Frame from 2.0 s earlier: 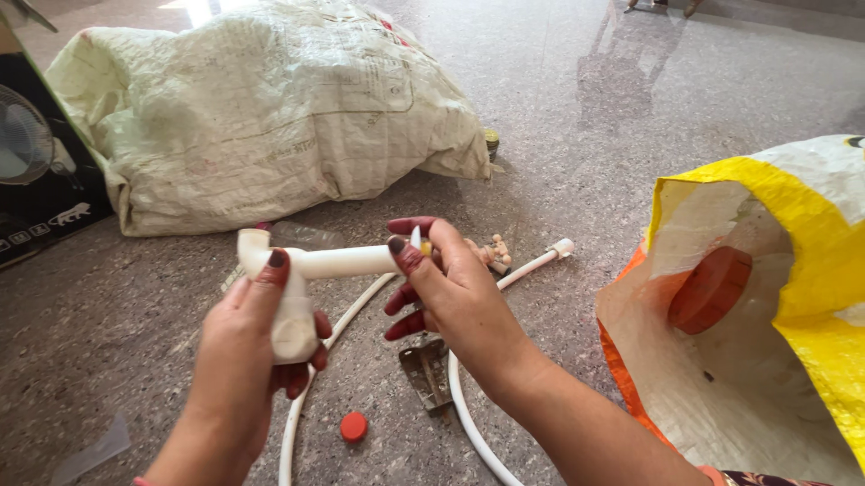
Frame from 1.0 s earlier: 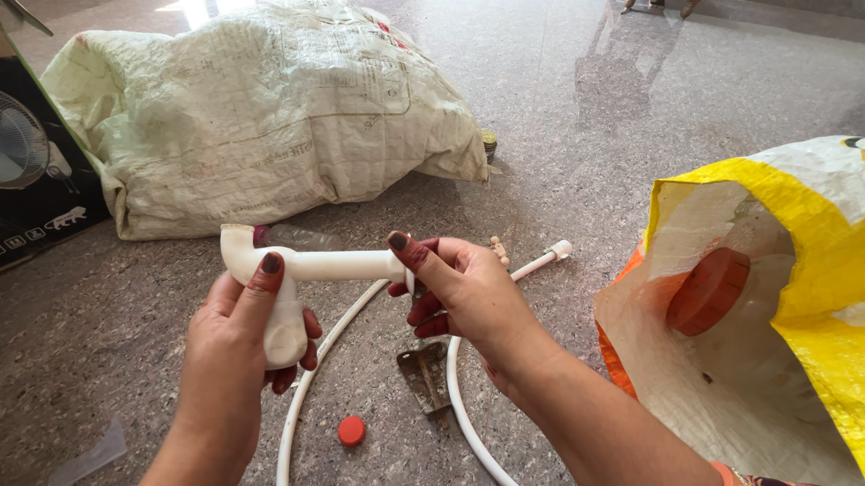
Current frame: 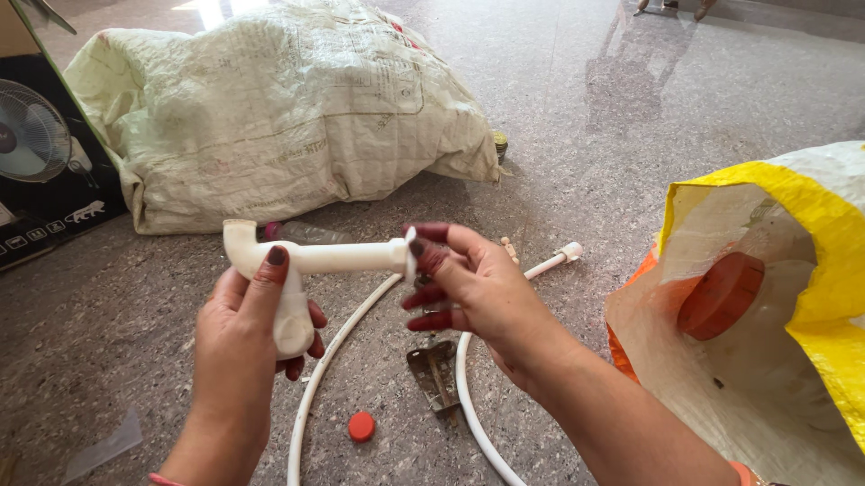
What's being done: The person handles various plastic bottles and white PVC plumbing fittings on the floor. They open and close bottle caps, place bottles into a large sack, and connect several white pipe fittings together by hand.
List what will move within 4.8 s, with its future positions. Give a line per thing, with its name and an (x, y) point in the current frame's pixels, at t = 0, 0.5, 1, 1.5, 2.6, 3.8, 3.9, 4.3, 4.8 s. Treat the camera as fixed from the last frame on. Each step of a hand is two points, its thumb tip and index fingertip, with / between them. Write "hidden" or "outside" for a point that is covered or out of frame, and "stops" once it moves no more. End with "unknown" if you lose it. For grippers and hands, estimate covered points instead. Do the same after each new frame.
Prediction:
white plastic tap: (311, 261) (314, 261) (313, 260) (314, 262) (784, 103) outside outside outside outside
left hand: (273, 252)/(300, 272) (279, 252)/(302, 270) (274, 254)/(299, 271) (276, 254)/(301, 273) outside outside outside outside outside
right hand: (420, 245)/(407, 240) (415, 248)/(410, 254) (406, 271)/(408, 224) (406, 265)/(404, 229) outside outside outside outside outside

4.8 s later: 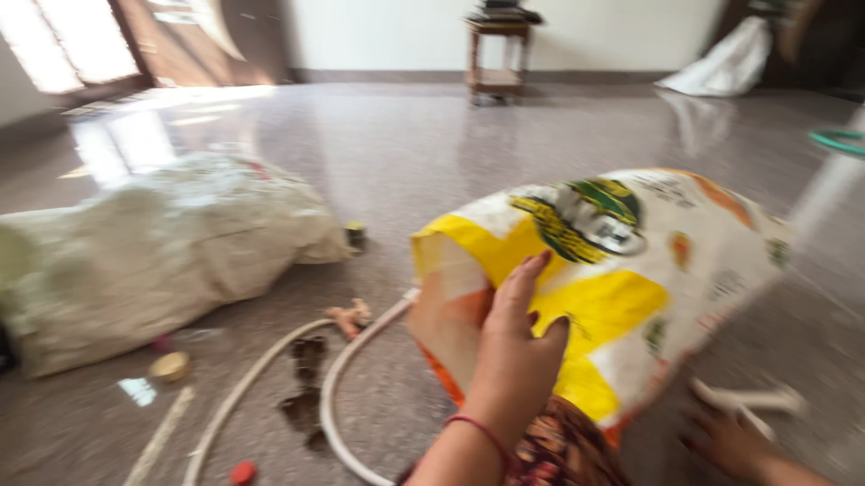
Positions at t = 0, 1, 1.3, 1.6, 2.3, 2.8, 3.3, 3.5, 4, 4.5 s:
white hose with cream valve fitting: (232, 400) (232, 400) (232, 400) (259, 408) (206, 298) (200, 310) (148, 334) (115, 329) (156, 314) (100, 326)
left hand: (564, 326)/(541, 260) (186, 331)/(161, 281) (191, 416)/(185, 390) (220, 456)/(219, 430) (130, 352)/(143, 334) (75, 365)/(103, 370) (76, 390)/(96, 384) (71, 372)/(92, 362) (174, 338)/(196, 329) (172, 346)/(176, 317)
right hand: (681, 442)/(678, 421) (243, 342)/(220, 298) (274, 376)/(261, 345) (313, 395)/(305, 366) (322, 250)/(337, 241) (283, 333)/(279, 331) (240, 376)/(225, 395) (210, 397)/(193, 416) (203, 334)/(194, 341) (195, 337)/(191, 342)

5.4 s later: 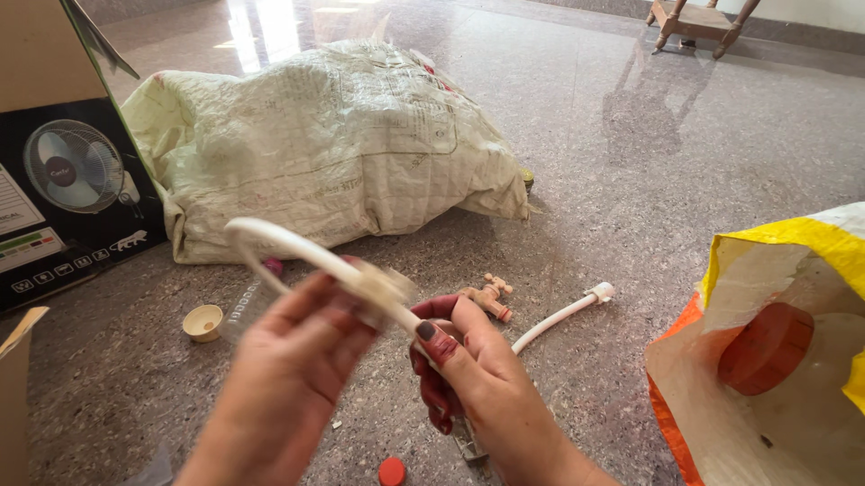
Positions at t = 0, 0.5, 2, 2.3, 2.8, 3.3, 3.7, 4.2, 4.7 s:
white hose with cream valve fitting: (286, 240) (288, 226) (320, 280) (380, 304) (364, 315) (314, 292) (336, 397) (411, 442) (471, 454)
left hand: (350, 304)/(368, 272) (363, 306)/(360, 263) (399, 323)/(378, 302) (404, 319)/(404, 245) (405, 309)/(376, 256) (352, 276)/(319, 229) (71, 257)/(128, 269) (234, 268)/(255, 261) (289, 268)/(286, 250)
right hand: (431, 332)/(416, 332) (427, 325)/(408, 312) (488, 280)/(457, 268) (493, 283)/(469, 245) (476, 281)/(464, 230) (464, 297)/(465, 231) (431, 345)/(411, 366) (518, 291)/(505, 234) (476, 306)/(448, 273)

